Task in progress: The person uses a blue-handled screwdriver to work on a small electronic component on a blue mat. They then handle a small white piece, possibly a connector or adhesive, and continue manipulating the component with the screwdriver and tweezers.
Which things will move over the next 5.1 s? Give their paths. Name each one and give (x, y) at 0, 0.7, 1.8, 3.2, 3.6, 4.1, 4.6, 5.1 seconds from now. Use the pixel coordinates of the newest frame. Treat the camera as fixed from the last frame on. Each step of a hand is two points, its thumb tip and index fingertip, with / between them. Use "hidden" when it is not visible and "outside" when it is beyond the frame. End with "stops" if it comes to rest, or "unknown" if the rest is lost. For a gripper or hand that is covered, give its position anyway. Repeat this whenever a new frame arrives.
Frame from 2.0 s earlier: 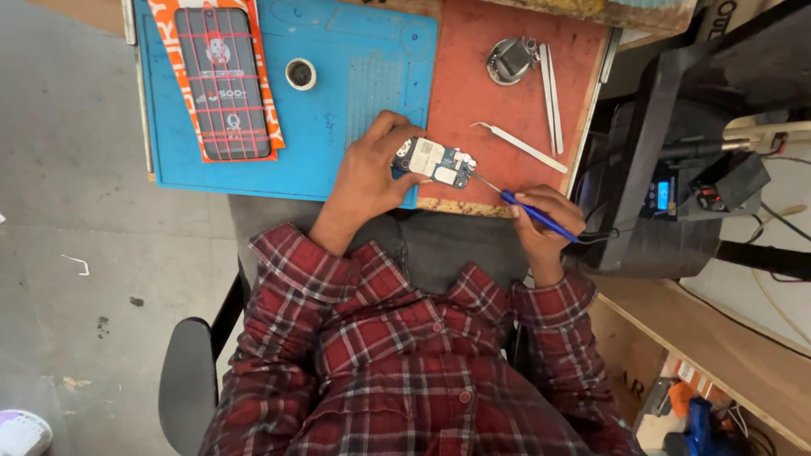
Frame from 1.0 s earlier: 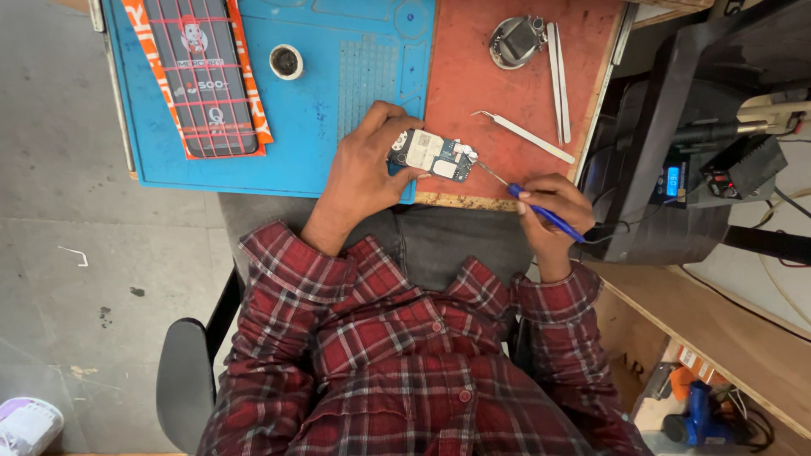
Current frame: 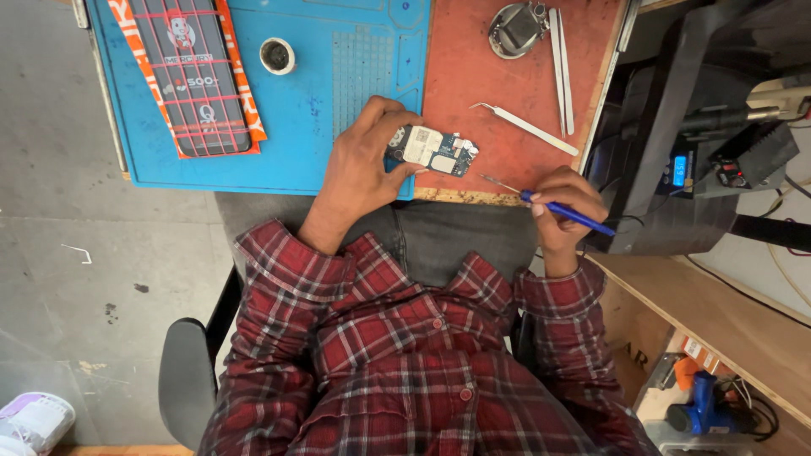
blue-handled soldering tool: (553, 206) (536, 204) (538, 205) (536, 205) (534, 205) (538, 203) (536, 204) (551, 211)
right hand: (530, 198)/(535, 195) (516, 197)/(521, 192) (516, 199)/(522, 193) (515, 197)/(519, 193) (513, 199)/(517, 194) (518, 196)/(523, 191) (516, 196)/(521, 191) (532, 199)/(535, 197)

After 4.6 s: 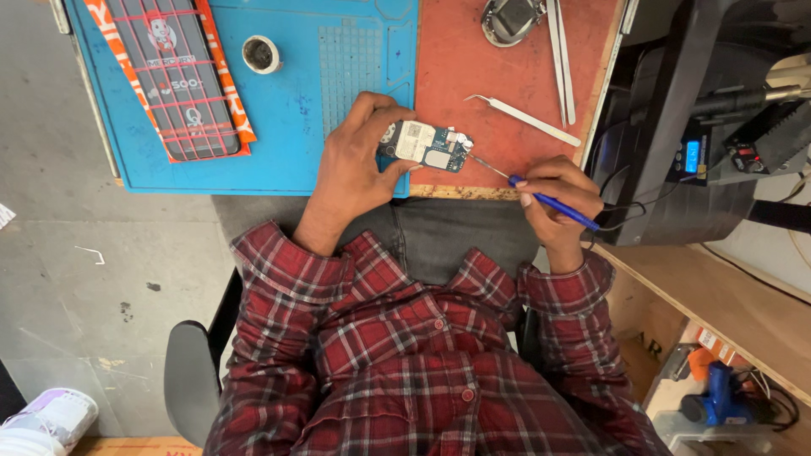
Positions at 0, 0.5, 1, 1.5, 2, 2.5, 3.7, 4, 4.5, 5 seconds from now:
small phone circuit board: (424, 146) (426, 145) (426, 146) (427, 145) (426, 145) (426, 145) (425, 144) (426, 145) (428, 149) (443, 148)
blue-handled soldering tool: (539, 196) (555, 203) (560, 204) (537, 198) (535, 198) (535, 197) (531, 199) (533, 198) (594, 193) (809, 230)
left hand: (420, 164)/(412, 118) (420, 163)/(412, 119) (419, 163)/(413, 121) (420, 163)/(414, 120) (421, 165)/(415, 120) (420, 165)/(414, 121) (419, 164)/(413, 120) (421, 164)/(414, 121) (419, 168)/(415, 125) (437, 167)/(431, 124)
right hand: (518, 189)/(523, 183) (534, 191)/(537, 189) (546, 193)/(551, 188) (517, 184)/(527, 184) (517, 183)/(525, 181) (515, 186)/(524, 182) (514, 186)/(521, 183) (513, 186)/(520, 182) (582, 185)/(588, 179) outside

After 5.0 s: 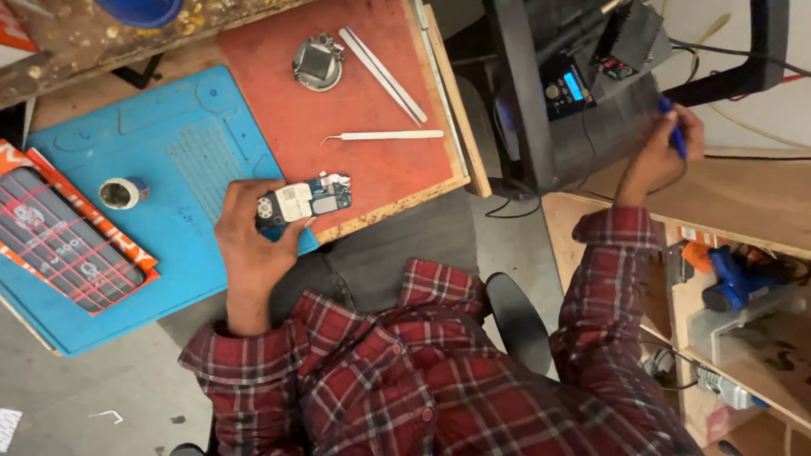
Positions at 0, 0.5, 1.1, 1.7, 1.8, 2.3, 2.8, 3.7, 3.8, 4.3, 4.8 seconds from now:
small phone circuit board: (304, 200) (304, 200) (200, 224) (181, 206) (185, 208) (180, 220) stops
blue-handled soldering tool: (670, 122) (646, 86) (637, 96) (627, 107) stops
tiny white component: hidden hidden (300, 190) (300, 190) (300, 190) (300, 190) (305, 210) (322, 275) (323, 281) (321, 291) (296, 306)
left hand: (311, 217)/(281, 187) (310, 215)/(284, 183) (202, 206)/(150, 171) (218, 216)/(145, 176) (225, 222)/(151, 184) (242, 222)/(214, 200) (264, 224)/(255, 208) (315, 291)/(300, 287) (319, 298)/(301, 290) (316, 305)/(305, 298) (292, 298)/(286, 295)
right hand: (677, 108)/(679, 104) (650, 63)/(661, 53) (593, 124)/(628, 101) (496, 148)/(498, 129) (416, 180)/(402, 165) (370, 166)/(362, 162) (311, 194)/(308, 183) (341, 263)/(337, 257) (342, 263)/(338, 259) (344, 272)/(337, 267) (354, 249)/(344, 235)

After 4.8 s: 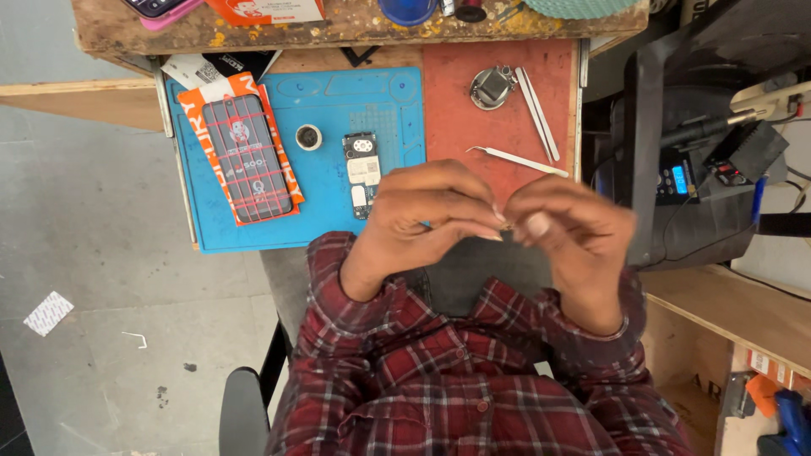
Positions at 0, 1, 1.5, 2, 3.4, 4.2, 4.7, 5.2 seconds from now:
tiny white component: (503, 228) hidden hidden (436, 173) stops
small black wire spool: (470, 9) (470, 9) (470, 9) (494, 51) (382, 176) (445, 203) (397, 191) (371, 177)
left hand: (487, 228)/(495, 220) (439, 172)/(443, 168) (463, 188)/(464, 177) (409, 150)/(400, 108) (403, 185)/(407, 172) (480, 218)/(480, 197) (439, 194)/(437, 194) (416, 189)/(403, 151)
right hand: (534, 212)/(523, 203) (586, 165)/(575, 155) (497, 72)/(501, 45) (504, 63)/(513, 45) (511, 186)/(502, 180) (485, 210)/(482, 192) (514, 195)/(511, 183) (545, 180)/(545, 174)

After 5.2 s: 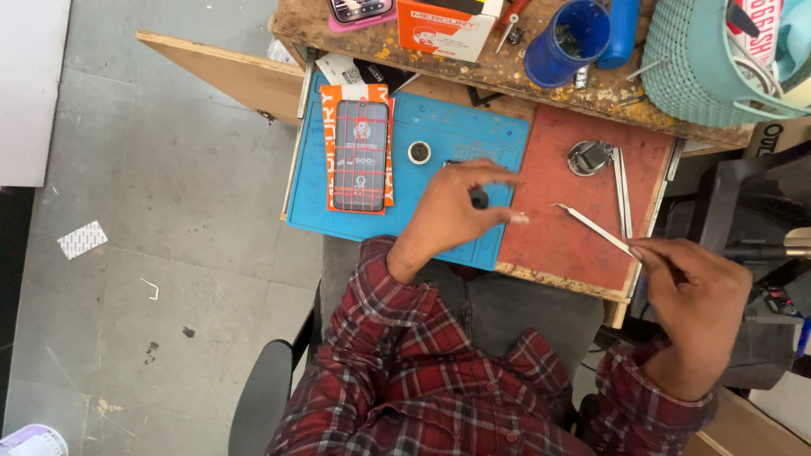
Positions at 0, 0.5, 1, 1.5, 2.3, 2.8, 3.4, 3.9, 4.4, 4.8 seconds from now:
small black wire spool: (478, 198) (543, 245) (534, 245) (537, 251) (518, 241) (510, 242) (528, 302) hidden hidden hidden
curved-tip tweezers: (598, 229) (598, 229) (598, 229) (598, 229) (598, 229) (598, 229) (593, 223) (465, 148) (522, 203) (580, 218)
small white flux jar: (419, 152) (419, 152) (419, 152) (419, 152) (419, 152) (419, 152) (419, 152) (419, 152) (493, 192) (566, 201)
left hand: (520, 220)/(515, 184) (575, 272)/(575, 250) (561, 267)/(556, 262) (568, 269)/(571, 260) (557, 253)/(557, 248) (549, 253)/(546, 249) (533, 318)/(532, 312) (516, 339)/(510, 335) (511, 320)/(503, 319) (509, 330)/(500, 327)
right hand: (639, 246)/(639, 241) (571, 272)/(574, 260) (584, 267)/(592, 259) (585, 266)/(593, 261) (596, 270)/(619, 241) (609, 253)/(611, 252) (587, 222)/(593, 216) (440, 181)/(448, 126) (500, 204)/(492, 176) (581, 217)/(566, 200)

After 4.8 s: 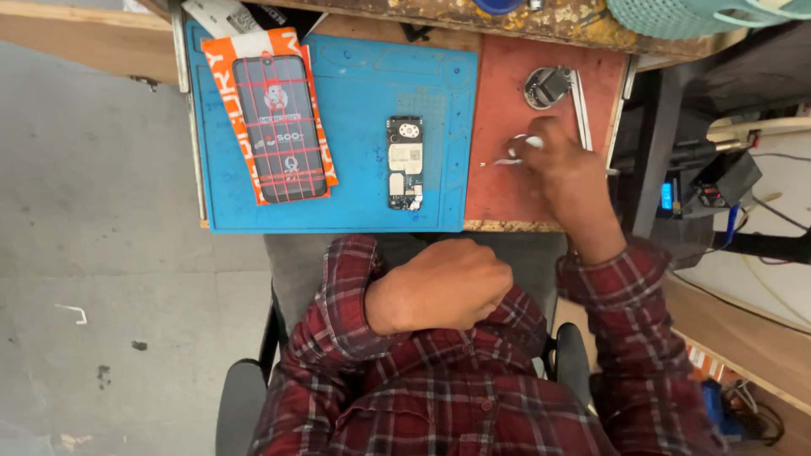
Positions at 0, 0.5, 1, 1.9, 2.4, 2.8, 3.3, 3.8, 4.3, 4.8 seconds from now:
curved-tip tweezers: (539, 162) (585, 136) (531, 127) outside hidden hidden hidden hidden outside (548, 202)
small white flux jar: (523, 147) (544, 134) (508, 129) stops
left hand: (485, 302)/(475, 301) (484, 300)/(473, 301) (476, 285)/(467, 285) (466, 264)/(463, 267) (467, 264)/(463, 266) (468, 262)/(460, 263) (470, 259)/(457, 261) (467, 262)/(459, 264) (462, 260)/(456, 262) (458, 258)/(453, 260)
right hand: (539, 160)/(523, 145) (539, 147)/(556, 120) (497, 139)/(511, 109) (677, 15)/outside outside outside outside outside (685, 36)/(669, 26) (556, 209)/(548, 194)

